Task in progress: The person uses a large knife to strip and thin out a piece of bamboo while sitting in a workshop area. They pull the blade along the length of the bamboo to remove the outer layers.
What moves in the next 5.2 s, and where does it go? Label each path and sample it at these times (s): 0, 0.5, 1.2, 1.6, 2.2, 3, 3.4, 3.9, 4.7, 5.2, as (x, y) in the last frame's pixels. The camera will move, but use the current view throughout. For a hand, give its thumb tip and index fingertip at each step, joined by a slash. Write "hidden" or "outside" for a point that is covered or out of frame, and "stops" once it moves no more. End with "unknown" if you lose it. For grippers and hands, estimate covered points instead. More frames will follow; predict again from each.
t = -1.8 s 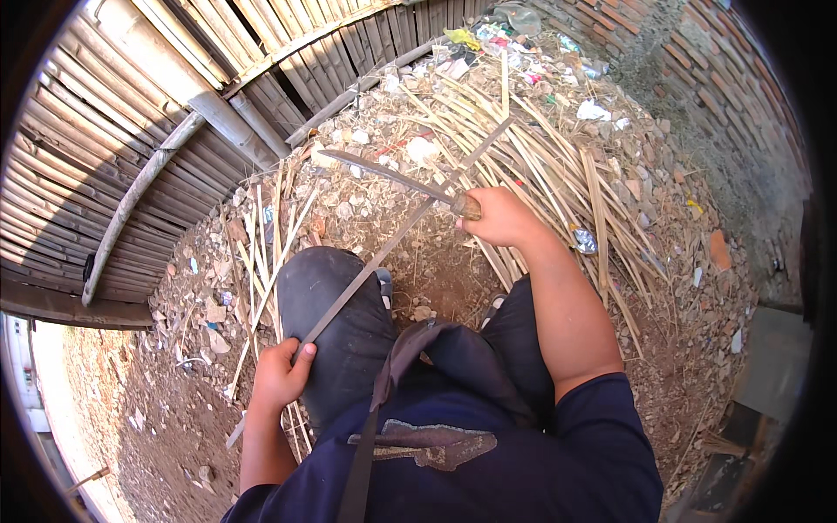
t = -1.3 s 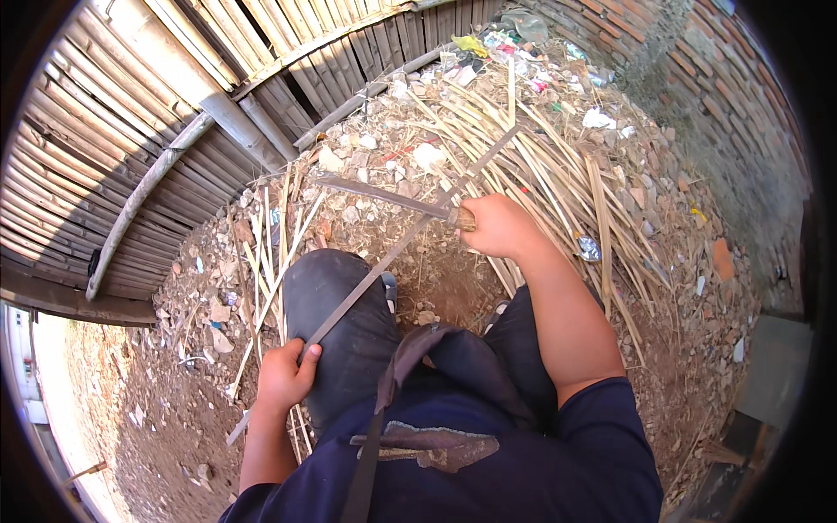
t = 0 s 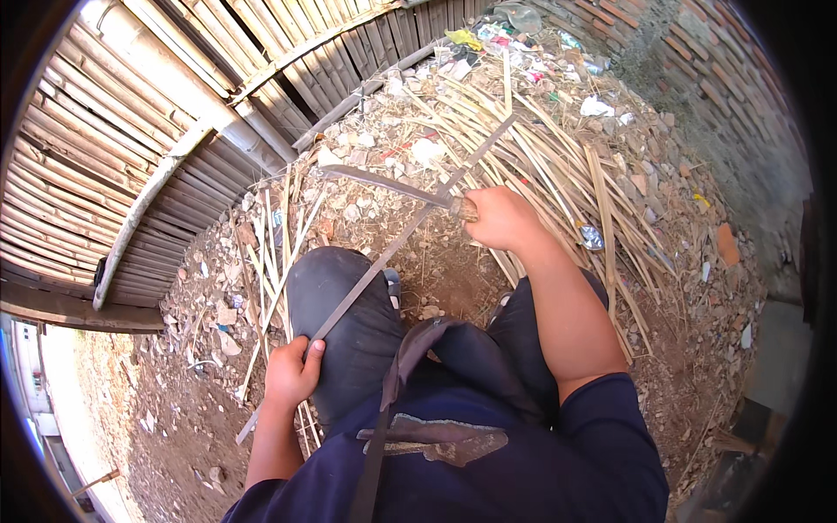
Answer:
large knife with wooden handle: (403, 188) (400, 189) (375, 243) (424, 154) (426, 154) (380, 217) (430, 154) (427, 159) (420, 164) (416, 172)
long thin bamboo strip: (379, 264) (383, 259) (378, 258) (383, 249) (381, 251) (377, 250) (378, 241) (376, 235) stops
right hand: (470, 226)/(474, 215) (472, 217)/(472, 205) (456, 254)/(449, 235) (480, 206)/(483, 193) (482, 204)/(486, 192) (460, 236)/(457, 221) (480, 206)/(486, 191) (475, 211)/(479, 199) stops

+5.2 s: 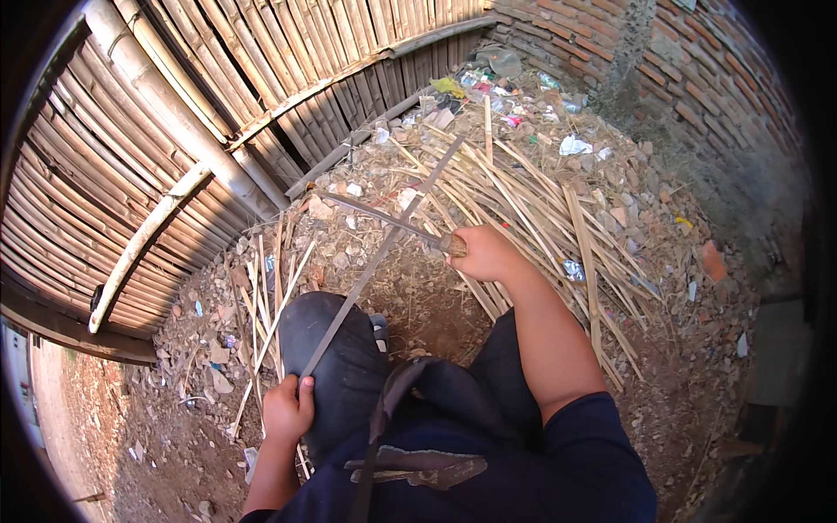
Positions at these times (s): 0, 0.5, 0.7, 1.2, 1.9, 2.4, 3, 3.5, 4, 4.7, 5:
large knife with wooden handle: (396, 222) (365, 279) (396, 226) (369, 266) (376, 249) stops
right hand: (450, 263)/(457, 249) (434, 295)/(433, 278) (452, 265)/(457, 251) (435, 291)/(436, 272) (442, 282)/(446, 268) stops

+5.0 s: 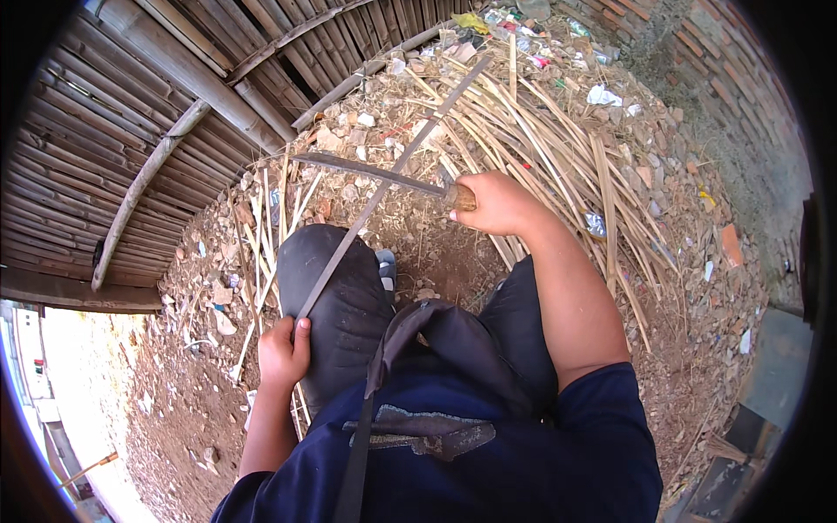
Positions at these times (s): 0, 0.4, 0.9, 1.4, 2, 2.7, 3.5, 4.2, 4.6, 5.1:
large knife with wooden handle: (387, 175) (386, 175) (385, 174) (386, 175) (416, 142) (368, 226) (444, 135) (420, 149) (397, 181) (438, 175)
right hand: (456, 218)/(464, 203) (456, 219)/(462, 199) (455, 219)/(462, 201) (458, 215)/(465, 197) (478, 195)/(483, 185) (453, 233)/(454, 218) (481, 193)/(487, 177) (475, 202)/(480, 188) (465, 221)/(474, 204) (477, 220)/(479, 196)

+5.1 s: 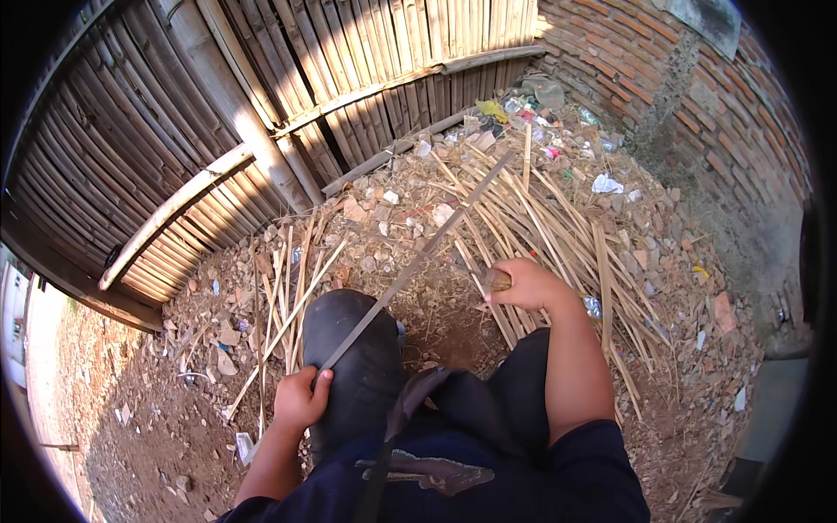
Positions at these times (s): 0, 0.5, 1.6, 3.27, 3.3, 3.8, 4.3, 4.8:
large knife with wooden handle: (458, 259) (414, 295) (415, 287) (419, 267) stops
right hand: (489, 301)/(491, 280) (478, 321)/(479, 298) (474, 317)/(479, 299) (479, 302)/(487, 287) stops

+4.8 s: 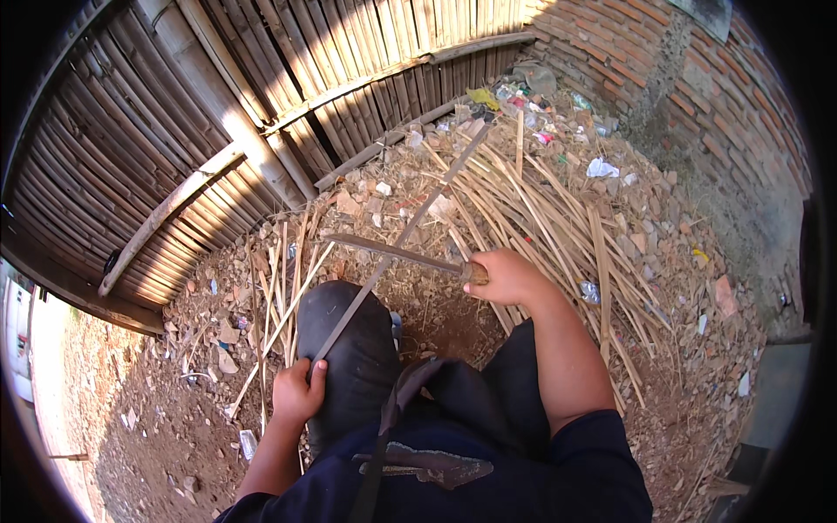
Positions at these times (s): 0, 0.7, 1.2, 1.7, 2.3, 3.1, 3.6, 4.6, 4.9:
large knife with wooden handle: (407, 255) (445, 212) (436, 226) (404, 268) (408, 260) (411, 248) (432, 223) (387, 290) (405, 277)
long thin bamboo strip: (379, 271) (387, 269) (386, 270) (384, 278) (383, 274) (384, 280) (386, 278) (387, 276) (385, 287)
right hand: (468, 291)/(479, 278) (489, 267)/(492, 252) (489, 276)/(494, 266) (475, 291)/(481, 277) (476, 290)/(478, 273) (471, 284)/(480, 273) (479, 270)/(485, 258) (454, 310)/(463, 295) (473, 299)/(482, 284)

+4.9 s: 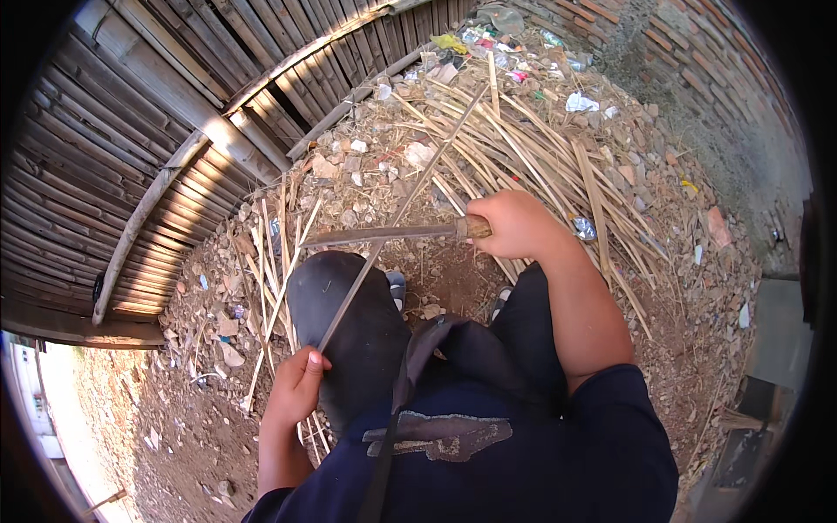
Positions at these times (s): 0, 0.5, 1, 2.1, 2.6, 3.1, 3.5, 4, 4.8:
large knife with wooden handle: (399, 233) (425, 180) (415, 213) (415, 226) (443, 207) (430, 181) (440, 161) (411, 194) (418, 170)
long thin bamboo strip: (379, 247) (449, 232) (467, 235) (453, 218) (500, 194) (491, 176) (494, 175) (486, 178) (491, 170)
left hand: (321, 350)/(319, 369) (351, 330)/(373, 334) (371, 331)/(385, 329) (383, 314)/(385, 323) (430, 271)/(434, 295) (456, 243)/(446, 260) (462, 255)/(451, 261) (455, 272)/(439, 261) (444, 281)/(438, 259)
right hand: (474, 246)/(481, 230) (508, 215)/(512, 197) (502, 240)/(496, 220) (484, 251)/(481, 228) (522, 243)/(526, 230) (512, 223)/(515, 207) (518, 210)/(519, 196) (498, 205)/(500, 187) (509, 195)/(515, 186)

